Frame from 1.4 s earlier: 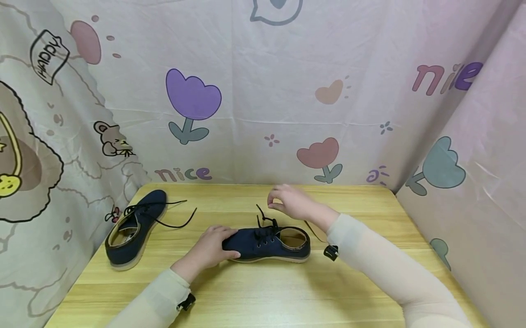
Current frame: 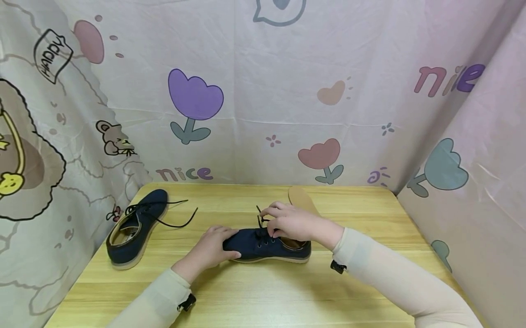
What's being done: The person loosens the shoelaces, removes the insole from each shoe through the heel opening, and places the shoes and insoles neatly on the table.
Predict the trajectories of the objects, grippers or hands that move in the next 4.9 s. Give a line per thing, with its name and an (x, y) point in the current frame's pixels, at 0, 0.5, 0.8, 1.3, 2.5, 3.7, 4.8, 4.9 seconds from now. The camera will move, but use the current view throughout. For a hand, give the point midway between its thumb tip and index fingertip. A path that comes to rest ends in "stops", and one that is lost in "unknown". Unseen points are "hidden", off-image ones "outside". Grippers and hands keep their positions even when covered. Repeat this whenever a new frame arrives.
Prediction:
right hand: (268, 239) (273, 243) (272, 242) (269, 238) (275, 217) stops

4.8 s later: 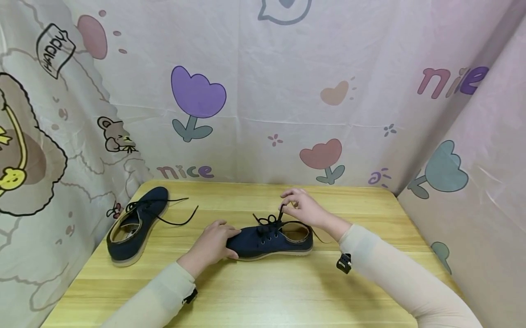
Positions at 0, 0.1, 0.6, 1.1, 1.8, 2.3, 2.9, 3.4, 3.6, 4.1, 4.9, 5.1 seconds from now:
left hand: (233, 246) (233, 246) (233, 246) (233, 246) (233, 246) (233, 246) (234, 246) (234, 246) (234, 246) (232, 239) (231, 227) (231, 226)
right hand: (277, 211) (276, 213) (273, 222) (285, 199) (289, 183) (282, 192) (285, 210) (286, 220) (286, 224) (288, 230) (288, 234) (288, 236)

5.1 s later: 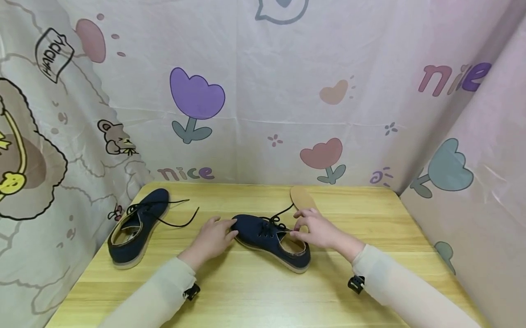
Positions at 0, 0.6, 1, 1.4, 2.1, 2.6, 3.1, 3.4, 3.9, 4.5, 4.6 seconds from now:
left hand: (232, 228) (240, 214) (243, 210) (244, 221) (249, 211) (251, 217) (252, 228) (245, 230) (239, 232) (250, 218) (249, 218)
right hand: (289, 237) (283, 244) (279, 244) (277, 241) (271, 240) (270, 234) (269, 233) (272, 232) (278, 234) (267, 225) (269, 222)

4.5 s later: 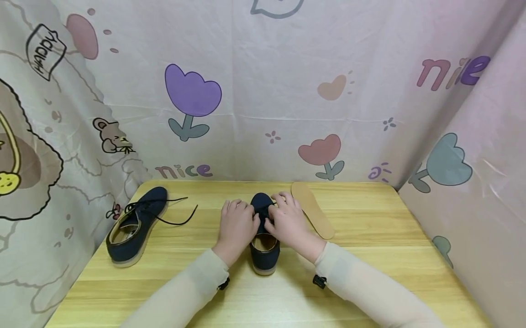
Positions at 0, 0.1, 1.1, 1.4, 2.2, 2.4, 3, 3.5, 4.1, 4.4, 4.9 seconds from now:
left hand: (249, 216) (247, 215) (231, 222) (241, 221) (240, 213) (241, 204) (246, 197) (248, 201) (244, 202) (246, 201) (235, 209)
right hand: (266, 222) (267, 220) (279, 221) (275, 220) (270, 223) (270, 224) (271, 232) (273, 232) (280, 230) (284, 235) (283, 230)

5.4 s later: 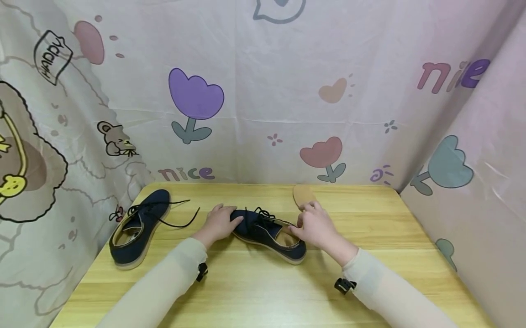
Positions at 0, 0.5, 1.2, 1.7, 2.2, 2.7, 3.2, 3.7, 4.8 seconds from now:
left hand: (233, 214) (230, 217) (225, 229) (225, 231) (226, 229) (229, 233) stops
right hand: (290, 232) (292, 232) (289, 227) (289, 228) (287, 225) (279, 234) (278, 240) (278, 235) (275, 235)

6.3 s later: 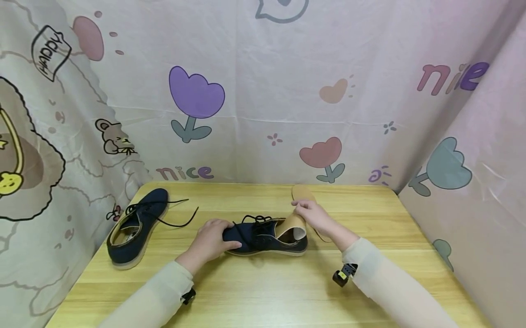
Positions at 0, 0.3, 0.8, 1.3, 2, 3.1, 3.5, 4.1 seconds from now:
tan insole: (291, 225) (293, 226) (305, 225) (320, 226) (336, 218) (355, 204) (351, 208) (345, 214)
right hand: (291, 217) (292, 217) (301, 216) (319, 218) (336, 211) (359, 201) (356, 207) (354, 215)

